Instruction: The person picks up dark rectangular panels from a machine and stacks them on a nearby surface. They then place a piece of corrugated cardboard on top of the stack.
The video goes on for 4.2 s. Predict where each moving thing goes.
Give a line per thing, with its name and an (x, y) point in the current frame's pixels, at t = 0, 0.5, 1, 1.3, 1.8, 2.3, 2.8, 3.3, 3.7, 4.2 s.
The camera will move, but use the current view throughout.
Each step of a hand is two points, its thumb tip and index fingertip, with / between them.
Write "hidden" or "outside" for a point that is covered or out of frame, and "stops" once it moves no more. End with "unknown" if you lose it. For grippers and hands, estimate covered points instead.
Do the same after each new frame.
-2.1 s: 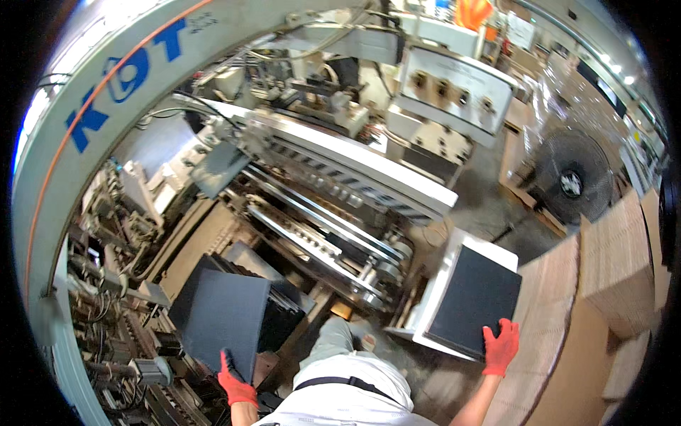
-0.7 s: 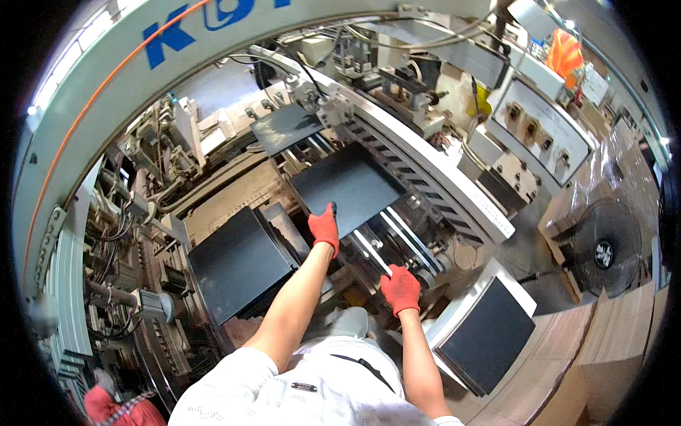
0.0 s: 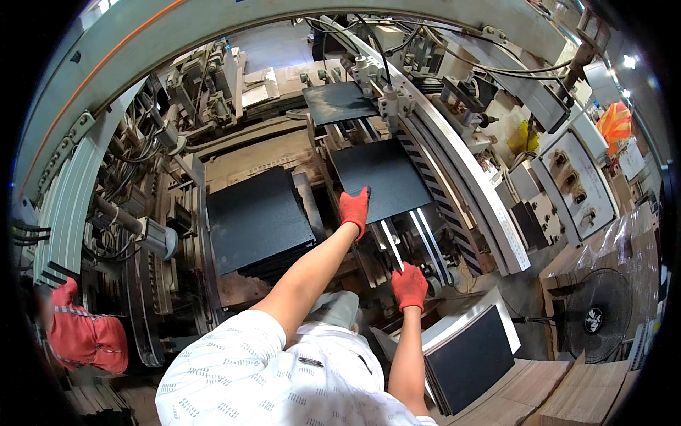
left hand: (366, 188)/(355, 191) (365, 189)/(353, 192) (305, 286)/(288, 264) (247, 271)/(221, 269) (244, 253)/(218, 255) (241, 259)/(234, 260) (238, 271)/(230, 271) (248, 236)/(230, 223) (253, 240)/(236, 227) (252, 239)/(236, 226)
right hand: (397, 271)/(402, 270) (397, 268)/(400, 269) (397, 267)/(400, 268) (399, 268)/(402, 269) (400, 267)/(402, 267) (400, 267)/(403, 267) (400, 267)/(402, 267) (399, 267)/(404, 266) (395, 247)/(403, 239) (379, 217)/(388, 215)

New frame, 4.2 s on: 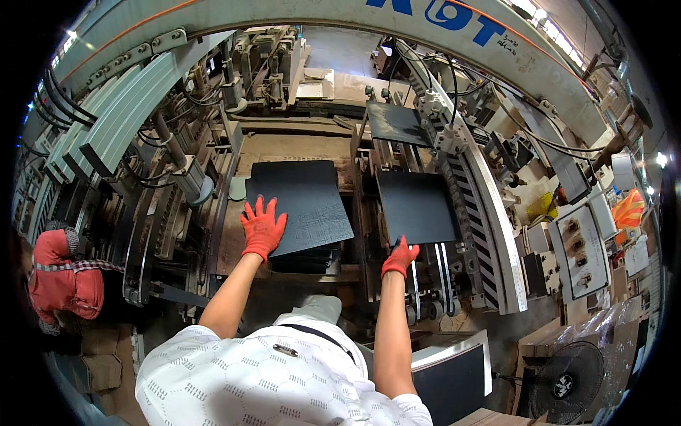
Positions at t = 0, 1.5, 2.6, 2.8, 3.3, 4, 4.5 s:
dark rectangular panel: (417, 207) (433, 376) (450, 390) stops
dark rectangular panel: (301, 211) (299, 203) (291, 205) (297, 209) (299, 216) (404, 198) (412, 197)
left hand: (285, 217)/(273, 200) (277, 211)/(268, 195) (252, 227)/(255, 226) (257, 239)/(261, 239) (274, 251)/(273, 248) (389, 217)/(377, 207) (394, 201)/(388, 199)
right hand: (405, 236)/(412, 237) outside (473, 401)/(483, 398) (484, 369)/(489, 368) (497, 358)/(496, 358) stops

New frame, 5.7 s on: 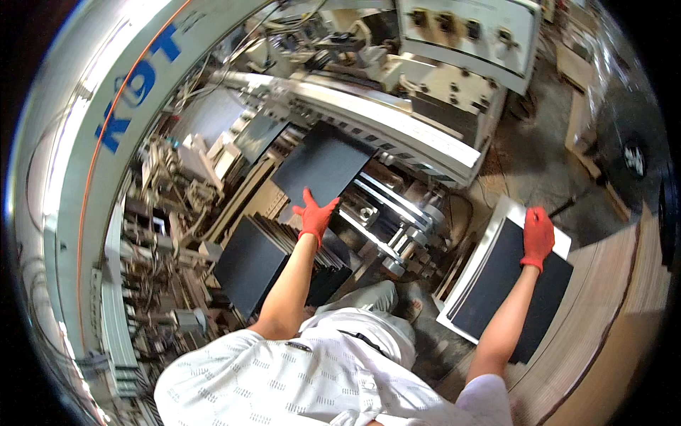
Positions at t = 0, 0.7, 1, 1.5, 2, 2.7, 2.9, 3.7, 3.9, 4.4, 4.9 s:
dark rectangular panel: (322, 167) (322, 167) (321, 169) (316, 171) (313, 174) (316, 175) (328, 189) (323, 213) (323, 214) (322, 214) (320, 192)
left hand: (339, 199)/(304, 188) (340, 198)/(310, 189) (344, 202)/(315, 188) (350, 203)/(318, 188) (353, 204)/(324, 187) (323, 186)/(310, 185) (311, 186)/(312, 183) (312, 186)/(310, 182) (313, 187)/(310, 182) (312, 187)/(310, 182) (318, 191)/(312, 188)
right hand: (532, 211)/(533, 212) (533, 212)/(534, 214) (536, 211)/(536, 216) (538, 211)/(540, 216) (539, 221)/(542, 225) (506, 285)/(515, 278) (508, 285)/(519, 279) (508, 290)/(518, 284) stops

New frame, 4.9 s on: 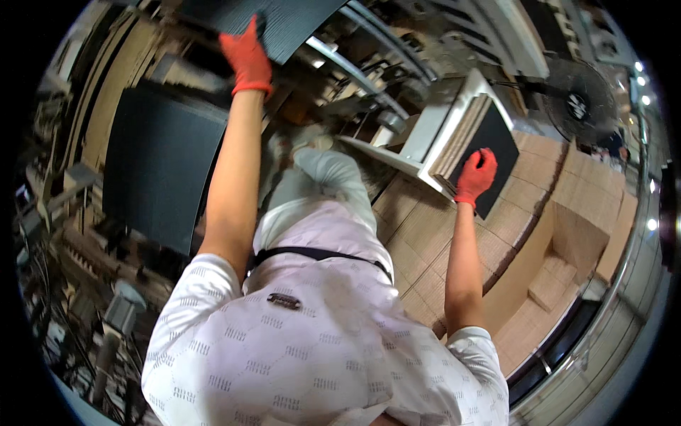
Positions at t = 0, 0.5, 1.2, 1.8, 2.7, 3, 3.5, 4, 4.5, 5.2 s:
dark rectangular panel: (271, 19) (294, 24) (391, 85) (488, 166) (485, 157) (476, 153) (488, 161) stops
left hand: (254, 19)/(240, 18) (269, 90)/(273, 65) (285, 103)/(280, 75) (434, 155)/(449, 123) (439, 185)/(445, 146) (422, 190)/(429, 153) (412, 175)/(409, 144) (326, 179)/(315, 154) (249, 153)/(245, 130) (151, 216)/(144, 200)
right hand: (477, 153)/(483, 150) (467, 149)/(475, 147) (403, 144)/(400, 151) (488, 212)/(489, 205) (482, 193)/(489, 192) (481, 195)/(486, 194) (464, 154)/(468, 148) (357, 88)/(359, 69) (365, 85)/(366, 72) (363, 82)/(365, 70)

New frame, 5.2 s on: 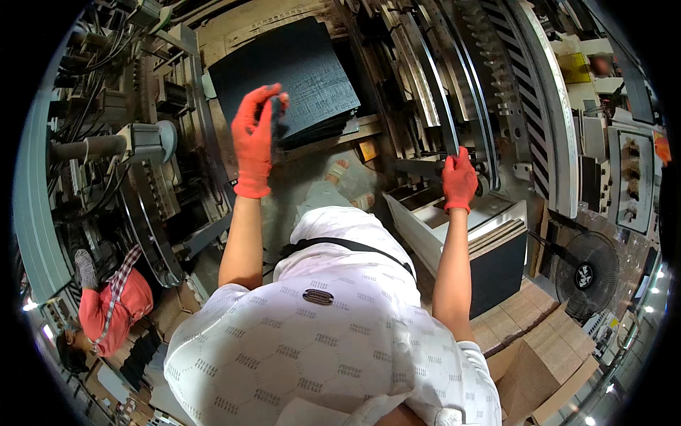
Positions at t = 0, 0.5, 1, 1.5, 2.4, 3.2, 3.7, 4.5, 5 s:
dark rectangular panel: (287, 80) (287, 80) (287, 80) (287, 80) (322, 116) (438, 47) (443, 51) stops
left hand: (272, 100)/(278, 87) (269, 113)/(275, 102) (263, 100)/(252, 86) (280, 136)/(257, 101) (295, 144)/(290, 132) (413, 55)/(403, 51) (411, 51)/(402, 48) (411, 56)/(400, 56) (398, 96)/(391, 75)
right hand: (451, 157)/(457, 151) (451, 156)/(455, 150) (450, 156)/(455, 153) (448, 151)/(455, 144) (444, 149)/(449, 142) (441, 145)/(446, 139) (442, 147)/(441, 144) (440, 149)/(444, 150) (445, 152)/(450, 153)

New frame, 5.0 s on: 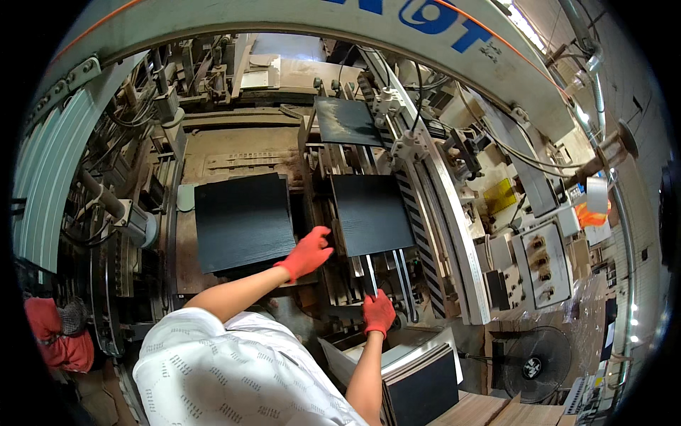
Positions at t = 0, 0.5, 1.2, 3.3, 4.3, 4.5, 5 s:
dark rectangular panel: (372, 213) (372, 213) (375, 217) (419, 388) (426, 392) stops
dark rectangular panel: (244, 222) (244, 222) (241, 230) (363, 203) (366, 211) (373, 215) (373, 214)
left hand: (330, 249)/(327, 232) (233, 273)/(213, 237) (191, 263)/(191, 256) (339, 201)/(331, 206) (346, 212)/(335, 217) (347, 234)/(338, 227) (217, 249)/(199, 227)
right hand: (369, 296)/(374, 296) (372, 296)/(379, 296) (363, 255)/(373, 254) outside/(428, 425) (410, 357)/(417, 345) (376, 306)/(383, 290) (362, 247)/(370, 248)

